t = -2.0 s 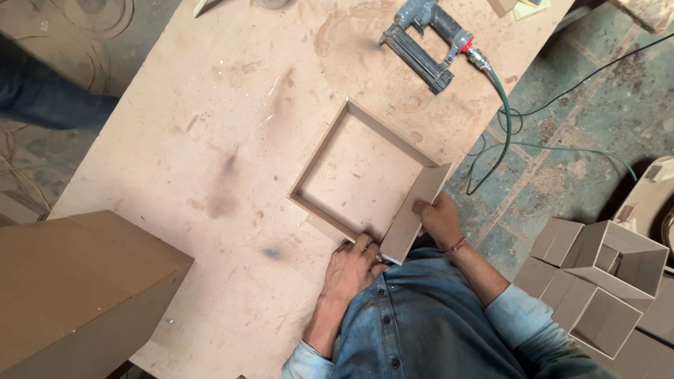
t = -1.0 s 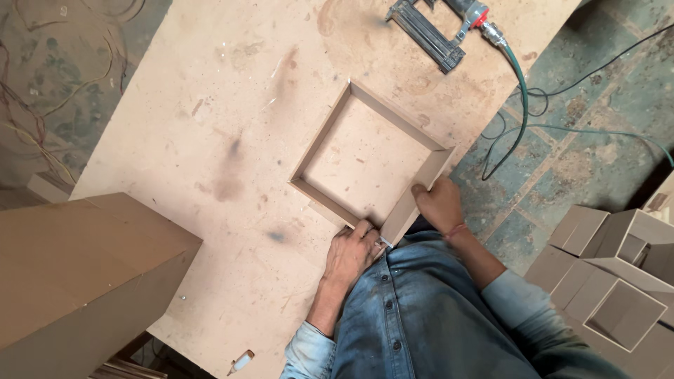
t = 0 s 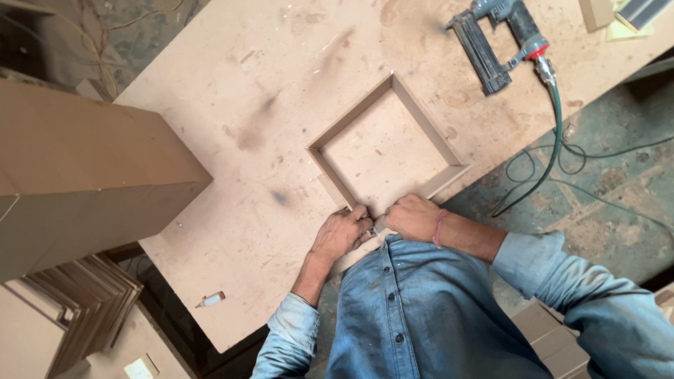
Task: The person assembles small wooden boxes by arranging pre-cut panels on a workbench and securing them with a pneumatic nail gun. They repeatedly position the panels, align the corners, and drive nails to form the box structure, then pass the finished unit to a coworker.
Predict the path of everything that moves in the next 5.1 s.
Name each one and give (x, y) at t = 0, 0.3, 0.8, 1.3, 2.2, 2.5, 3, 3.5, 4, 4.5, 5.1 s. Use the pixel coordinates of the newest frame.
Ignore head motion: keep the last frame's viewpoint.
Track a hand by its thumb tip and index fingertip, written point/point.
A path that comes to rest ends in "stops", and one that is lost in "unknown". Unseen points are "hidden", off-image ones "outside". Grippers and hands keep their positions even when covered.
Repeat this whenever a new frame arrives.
brown MDF side panel: (423, 197) (425, 197) (417, 200) (420, 205) (423, 205) (434, 190) (446, 187) (449, 180) (445, 186) (440, 190) (453, 173)
left hand: (373, 234)/(367, 227) (374, 235)/(367, 228) (371, 235)/(367, 231) (372, 234)/(369, 230) (380, 233)/(381, 225) (388, 223)/(390, 215) (397, 223)/(398, 214) (394, 219)/(397, 208) (388, 221)/(393, 211) (384, 222)/(390, 217) (420, 216)/(408, 184)
right hand: (397, 226)/(400, 224) (398, 225)/(400, 223) (404, 230)/(398, 222) (406, 220)/(405, 215) (482, 180)/(461, 170) (500, 163)/(481, 155) (506, 162)/(489, 155) (521, 115)/(498, 99) (507, 161)/(486, 129) (499, 164)/(496, 154) (515, 163)/(495, 139)

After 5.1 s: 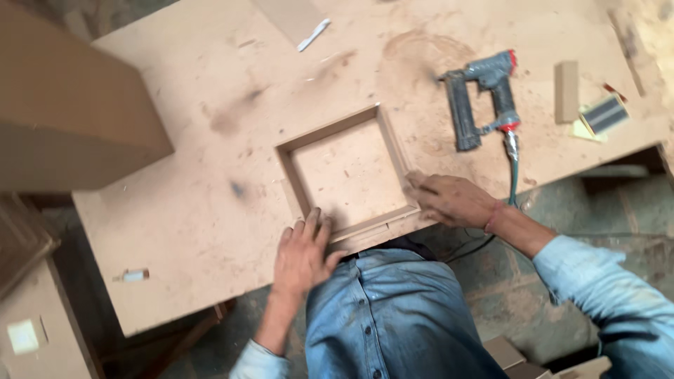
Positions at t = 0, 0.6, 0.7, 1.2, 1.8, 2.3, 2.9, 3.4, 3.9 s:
grey and red pneumatic nail gun: (480, 96) (480, 96) (480, 96) (480, 96) (480, 96) (473, 122) (454, 203) (452, 204) (459, 204)
left hand: (337, 252)/(330, 221) (417, 201)/(413, 190) (418, 197)/(413, 192) (416, 200)/(419, 181) (426, 203)/(419, 171) (423, 203)/(418, 172) (419, 201)/(416, 171) (419, 201)/(418, 170) (423, 197)/(417, 166)
right hand: (427, 215)/(413, 192) (425, 195)/(427, 194) (425, 193)/(428, 192) (430, 194)/(425, 188) (511, 127)/(522, 115) (493, 136)/(489, 121) (473, 218)/(457, 210) (472, 220)/(456, 210) (480, 224)/(462, 212)

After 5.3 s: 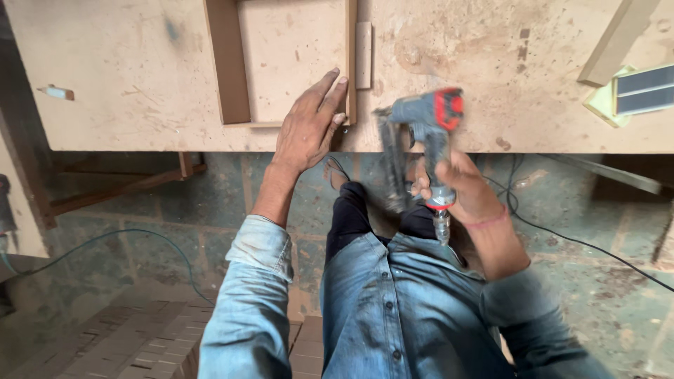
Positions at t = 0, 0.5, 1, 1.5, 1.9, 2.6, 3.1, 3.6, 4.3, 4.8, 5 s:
grey and red pneumatic nail gun: (421, 139) (394, 171) (393, 167) (394, 165) (395, 166) (391, 169) (389, 171) (403, 178) outside outside outside
left hand: (340, 115)/(342, 83) (369, 164)/(359, 157) (371, 159)/(362, 167) (369, 158)/(361, 157) (370, 158)/(363, 159) (365, 162)/(356, 155) (361, 164)/(350, 154) (352, 142)/(340, 115) outside outside outside
right hand: (430, 163)/(410, 143) (386, 213)/(386, 170) (386, 208)/(389, 164) (387, 207)/(389, 163) (385, 207)/(388, 164) (382, 212)/(387, 168) (380, 216)/(385, 170) (402, 221)/(409, 163) (477, 49)/outside outside outside

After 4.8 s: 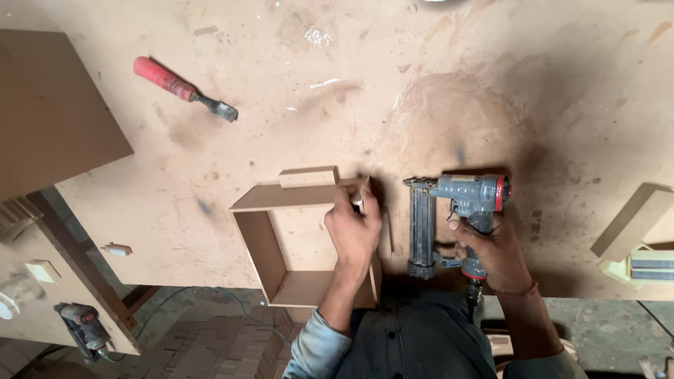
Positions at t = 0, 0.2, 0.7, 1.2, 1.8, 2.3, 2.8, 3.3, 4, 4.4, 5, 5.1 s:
grey and red pneumatic nail gun: (455, 215) (439, 205) (425, 200) (420, 201) (420, 205) (418, 208) (421, 214) (420, 215) (422, 220) (482, 201) (489, 179) (487, 170)
left hand: (364, 189)/(359, 185) (367, 189)/(360, 186) (368, 191)/(359, 189) (366, 187)/(357, 184) (365, 189)/(356, 186) (360, 195)/(347, 184) (355, 195)/(347, 186) (348, 193)/(344, 179) (348, 195)/(346, 184) (390, 230)/(373, 205) (419, 258)/(417, 268) (412, 254)/(412, 265)
right hand: (451, 224)/(450, 219) (440, 222)/(435, 210) (428, 223)/(424, 213) (425, 224)/(421, 215) (420, 226)/(418, 217) (420, 230)/(419, 218) (423, 237)/(421, 224) (422, 242)/(420, 226) (424, 242)/(424, 230) (482, 225)/(481, 204) (623, 219)/(617, 203) outside

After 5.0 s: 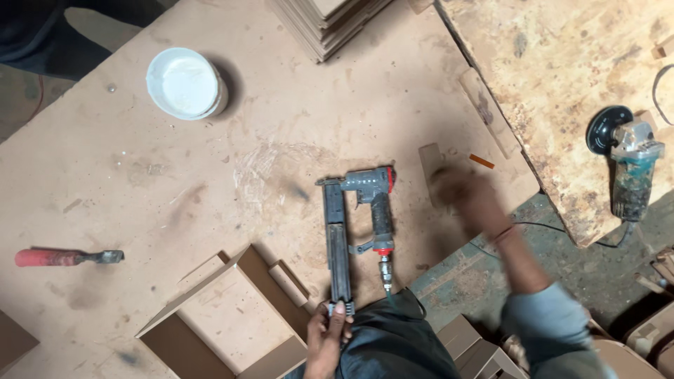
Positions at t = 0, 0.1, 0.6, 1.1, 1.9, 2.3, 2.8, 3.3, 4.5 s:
grey and red pneumatic nail gun: (357, 210) (352, 204) (349, 205) (355, 203) (362, 216) (364, 217) (363, 214) (365, 212) (374, 208)
small orange strip of nails: (481, 161) (481, 161) (471, 155) (466, 144) (343, 221) (342, 213) (335, 206) (338, 205) (348, 205)
left hand: (340, 301)/(347, 311) (333, 301)/(342, 310) (336, 294)/(346, 307) (342, 290)/(352, 303) (356, 296)/(361, 304) (357, 296)/(360, 302) (358, 294)/(362, 301) (361, 293)/(364, 295) (366, 296)/(362, 290)
right hand: (442, 190)/(432, 182) (480, 167)/(472, 160) (480, 161)/(486, 159) (479, 152)/(478, 153) (366, 207)/(355, 208) (353, 193)/(347, 191) (341, 194)/(337, 182) (341, 194)/(338, 180) (349, 195)/(351, 190)

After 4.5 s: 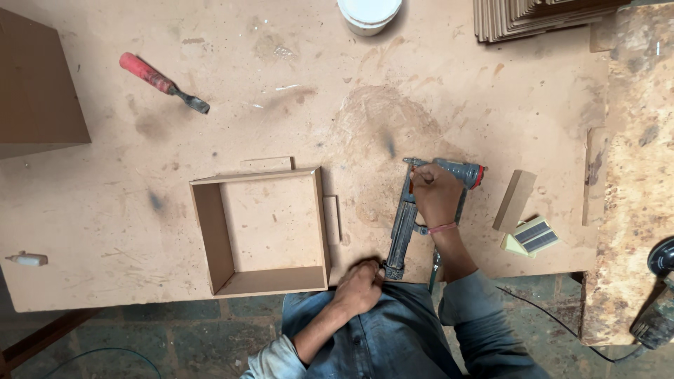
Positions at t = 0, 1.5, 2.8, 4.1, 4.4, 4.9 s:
grey and red pneumatic nail gun: (430, 198) (429, 186) (434, 172) (362, 168) (364, 173) (366, 178)
small orange strip of nails: (412, 182) (408, 167) hidden hidden hidden hidden
left hand: (383, 272)/(378, 266) (395, 248)/(386, 241) (399, 205)/(402, 213) (314, 159)/(294, 152) (314, 154)/(294, 147) (306, 153)/(293, 147)
right hand: (416, 174)/(419, 171) (417, 168)/(428, 159) (456, 173)/(460, 165) (367, 181)/(365, 175) (368, 188)/(367, 179) (368, 193)/(370, 186)

